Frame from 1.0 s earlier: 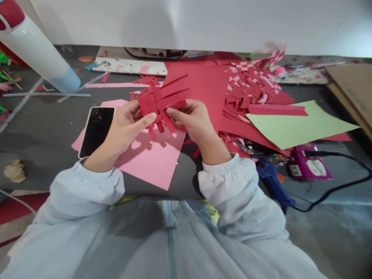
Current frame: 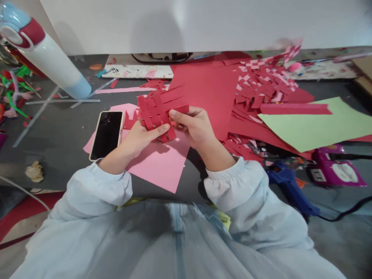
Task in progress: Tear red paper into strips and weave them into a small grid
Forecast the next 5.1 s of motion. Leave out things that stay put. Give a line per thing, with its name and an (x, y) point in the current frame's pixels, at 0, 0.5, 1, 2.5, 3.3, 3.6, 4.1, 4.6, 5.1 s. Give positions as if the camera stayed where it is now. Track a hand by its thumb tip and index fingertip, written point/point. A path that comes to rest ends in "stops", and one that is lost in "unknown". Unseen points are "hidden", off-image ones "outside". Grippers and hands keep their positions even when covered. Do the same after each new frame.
woven red paper strip grid: (158, 113) (163, 113) (164, 112) (174, 119) (171, 118) stops
left hand: (175, 125)/(168, 124) (172, 121)/(174, 134) (172, 120)/(172, 132) (175, 130)/(157, 145) (159, 116)/(155, 120) (160, 118)/(155, 122) (164, 117)/(158, 123) (170, 121)/(161, 130) (169, 123)/(164, 132)
right hand: (168, 112)/(172, 119) (175, 106)/(178, 114) (175, 105)/(177, 114) (171, 109)/(176, 111) (173, 107)/(172, 112) (173, 107)/(173, 115) (174, 106)/(171, 114) (175, 106)/(181, 122) (176, 104)/(177, 121)

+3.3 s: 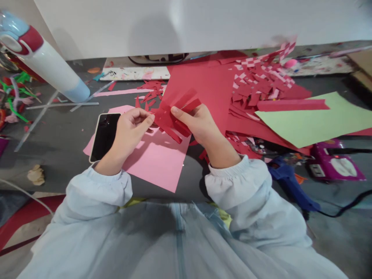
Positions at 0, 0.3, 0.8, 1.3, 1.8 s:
left hand: (156, 117)/(153, 121) (157, 119)/(153, 123) (162, 118)/(156, 124) (167, 122)/(160, 131) (166, 124)/(162, 133)
right hand: (170, 108)/(170, 113) (170, 108)/(170, 115) (171, 107)/(169, 114) (171, 107)/(179, 123) (172, 105)/(174, 121)

